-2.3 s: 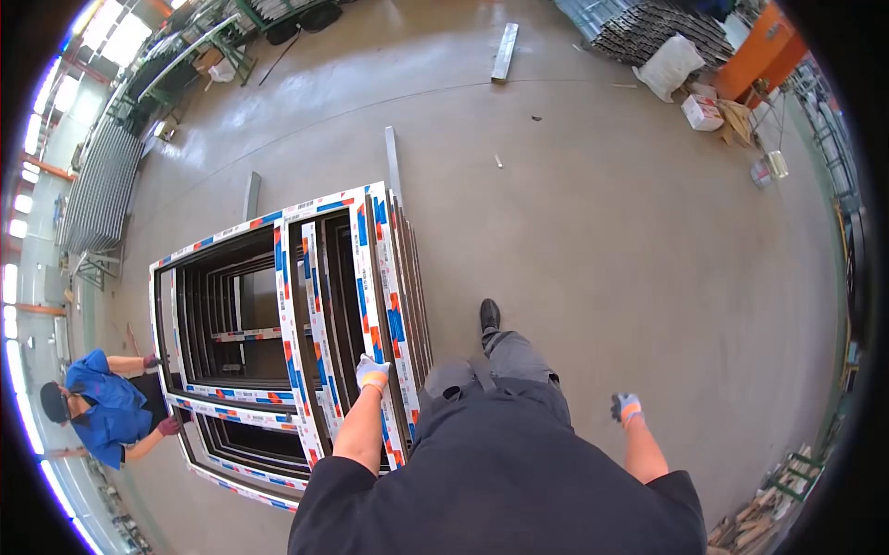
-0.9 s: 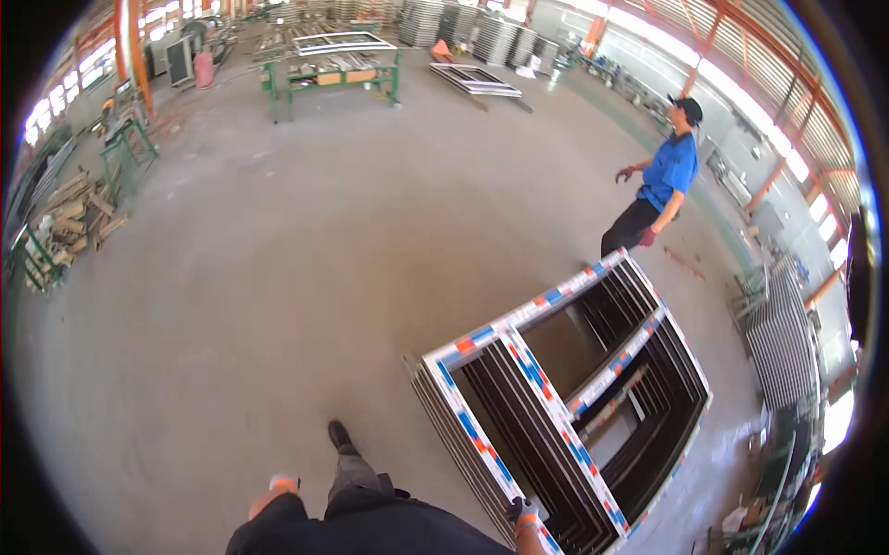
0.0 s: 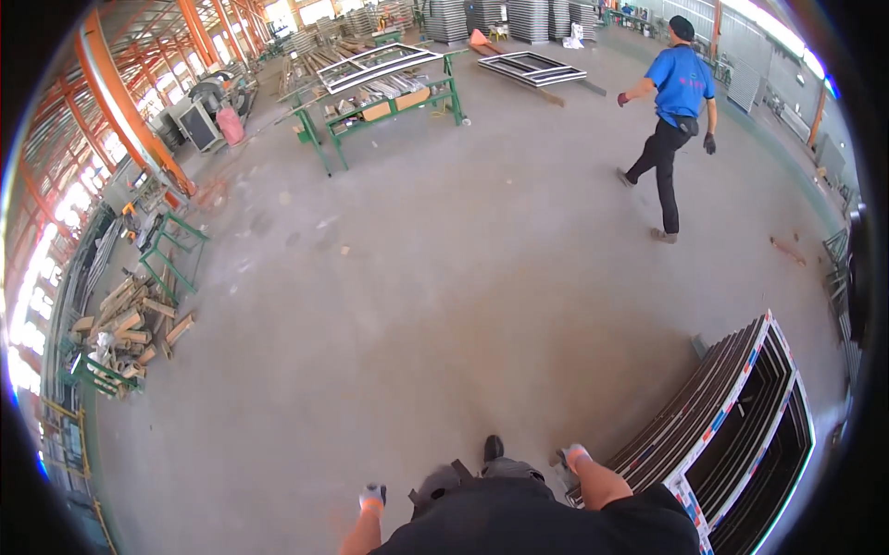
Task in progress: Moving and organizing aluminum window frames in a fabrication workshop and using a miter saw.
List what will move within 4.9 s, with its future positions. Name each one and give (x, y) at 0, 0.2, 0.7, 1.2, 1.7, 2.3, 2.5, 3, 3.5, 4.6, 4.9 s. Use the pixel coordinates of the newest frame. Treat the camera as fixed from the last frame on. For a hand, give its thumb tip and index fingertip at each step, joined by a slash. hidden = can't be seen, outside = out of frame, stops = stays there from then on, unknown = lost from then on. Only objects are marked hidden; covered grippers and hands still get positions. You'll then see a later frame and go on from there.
long glazing bead strip: hidden hidden hidden hidden hidden hidden hidden (390, 65) (394, 61) (370, 58) (366, 58)
left hand: (374, 490)/(371, 492) (366, 463)/(363, 460) (321, 220)/(319, 222) (337, 197)/(334, 202) (339, 132)/(339, 135) (353, 101)/(354, 102) (353, 96)/(354, 97) (352, 71)/(352, 72) (368, 64)/(368, 65) (366, 54)/(363, 52) (358, 58)/(356, 55)
right hand: (551, 458)/(556, 458) (509, 353)/(511, 360) (453, 267)/(456, 276) (435, 150)/(438, 154) (409, 114)/(411, 117) (419, 89)/(420, 90) (403, 71)/(406, 74) (392, 67)/(396, 67) (401, 60)/(403, 62) (412, 43)/(410, 40) (400, 42)/(396, 39)

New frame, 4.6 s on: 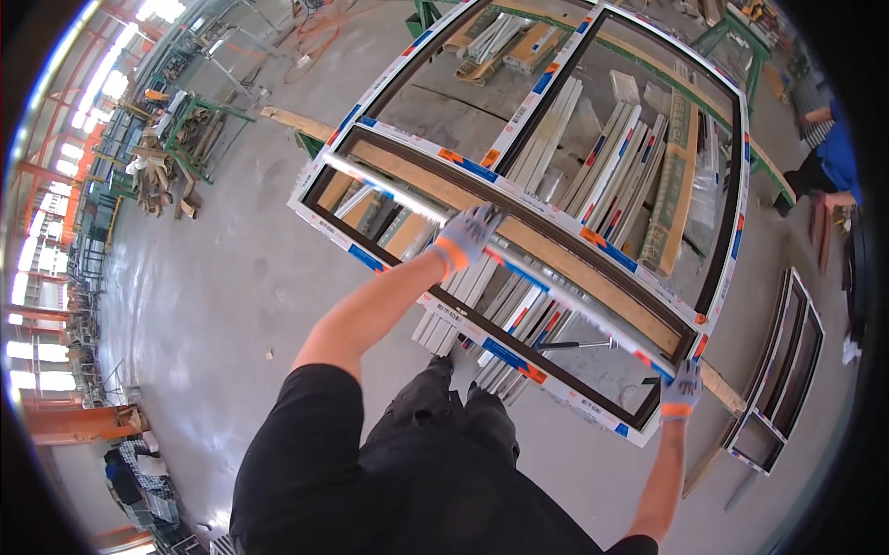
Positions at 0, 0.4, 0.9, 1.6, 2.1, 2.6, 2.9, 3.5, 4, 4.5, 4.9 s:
long glazing bead strip: (503, 255) (520, 215) (563, 253) (587, 246) (559, 233) (521, 215) (502, 206) (520, 209) (530, 192) stops
bunch of white profile strips: (465, 289) (465, 289) (465, 289) (465, 289) (465, 289) (465, 289) (465, 289) (465, 289) (465, 289) (466, 260) (470, 266)
left hand: (485, 243)/(498, 210) (491, 189)/(500, 161) (501, 198)/(513, 161) (549, 214)/(568, 191) (556, 217)/(560, 194) (529, 208)/(535, 174) (421, 151)/(423, 122) (415, 152)/(418, 128) (336, 288)/(339, 281) (419, 280)/(419, 268) (403, 277)/(404, 269)
right hand: (665, 380)/(684, 361) (671, 318)/(689, 286) (682, 305)/(689, 288) (676, 296)/(683, 287) (667, 288)/(678, 278) (561, 223)/(577, 207) (555, 219)/(572, 199) (555, 211)/(568, 201) (409, 329)/(429, 324) (424, 326)/(453, 328) (417, 314)/(436, 306)

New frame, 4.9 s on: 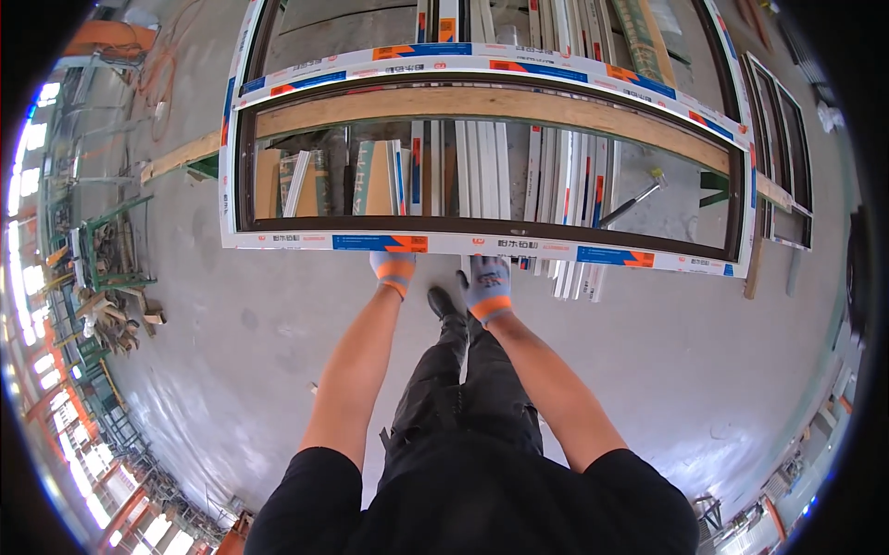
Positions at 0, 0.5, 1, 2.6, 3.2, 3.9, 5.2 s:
long glazing bead strip: hidden hidden hidden (446, 186) (441, 304) (576, 329) (645, 225)
bunch of white profile strips: (482, 173) (460, 167) (473, 162) stops
left hand: (411, 237)/(404, 226) (335, 230)/(324, 218) (355, 308)/(349, 293) (364, 399)/(359, 393) (388, 350)/(381, 319) (547, 339)/(534, 310) (528, 214)/(519, 205)
right hand: (464, 271)/(479, 247) (403, 211)/(421, 195) (427, 195)/(418, 200) (444, 274)/(462, 267) (552, 418)/(568, 412) (737, 326)/(751, 309) (709, 260)/(715, 235)

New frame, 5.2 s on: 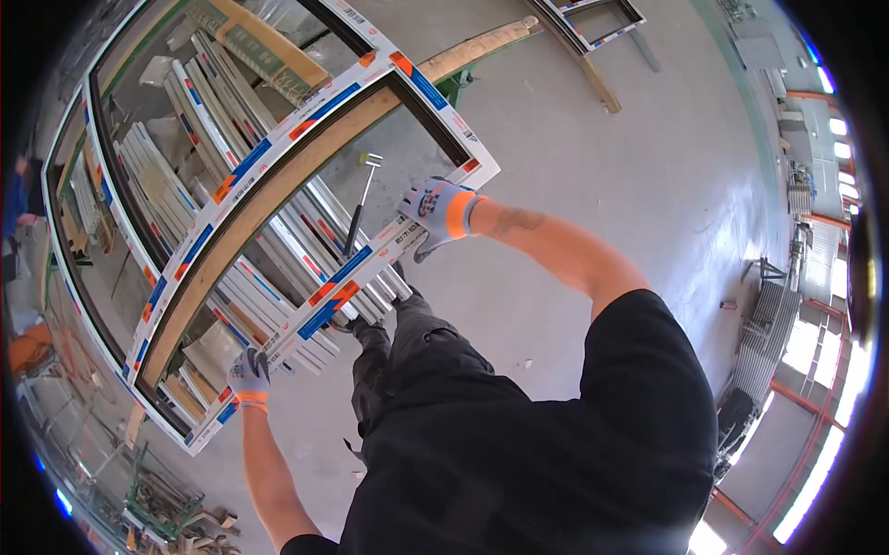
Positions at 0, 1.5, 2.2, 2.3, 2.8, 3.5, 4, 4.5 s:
long glazing bead strip: (326, 289) (290, 349) (240, 386) (250, 368) (254, 366) stops
short glazing bead strip: hidden hidden hidden hidden hidden (231, 476) (186, 440) (152, 421)
left hand: (260, 355)/(254, 353) (289, 400)/(259, 388) (204, 454)/(199, 453) (219, 465)/(209, 463) (214, 432)/(208, 428) (248, 498)/(240, 494) (198, 478)/(192, 473) (148, 427)/(149, 422)
right hand: (417, 245)/(414, 209) (322, 371)/(303, 344) (230, 402)/(236, 393) (231, 401)/(237, 393) (231, 393)/(235, 383) (229, 407)/(235, 397) (191, 453)/(198, 447) (153, 434)/(156, 421)

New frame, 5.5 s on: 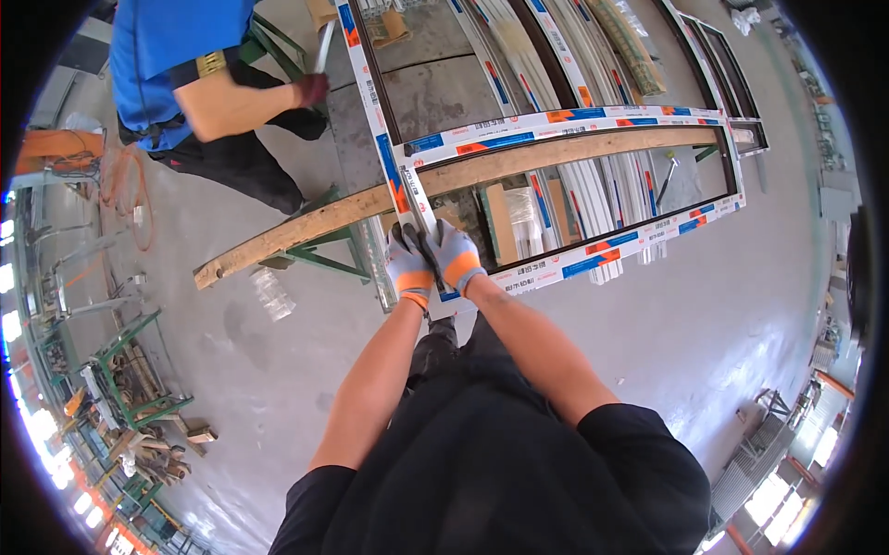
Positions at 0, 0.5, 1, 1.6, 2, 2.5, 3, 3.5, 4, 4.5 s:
short glazing bead strip: (424, 222) (434, 228) (473, 228) (589, 292) (587, 282) (603, 253) (608, 250) (603, 244) stops
left hand: (410, 226)/(408, 227) (415, 234)/(411, 232) (438, 235)/(417, 225) (587, 305)/(582, 281) (572, 294)/(569, 265) (602, 266)/(586, 248) (604, 264)/(588, 245) (602, 257)/(582, 239) stops
right hand: (426, 236)/(438, 231) (438, 241)/(449, 234) (479, 244)/(485, 238) (594, 309)/(593, 294) (626, 319)/(632, 309) (673, 297)/(675, 291) (693, 207)/(694, 205) (690, 199)/(689, 199) stops

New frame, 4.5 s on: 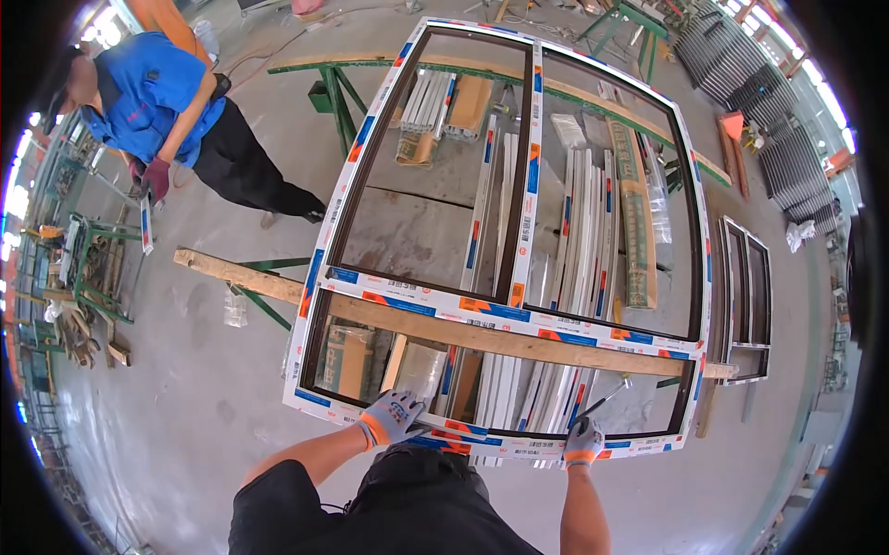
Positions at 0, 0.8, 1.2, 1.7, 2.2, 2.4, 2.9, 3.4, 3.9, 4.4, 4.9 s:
short glazing bead strip: (438, 422) (439, 420) (440, 420) (441, 421) (442, 420) (442, 420) (444, 420) (492, 193) (473, 174) (483, 319) (498, 387)

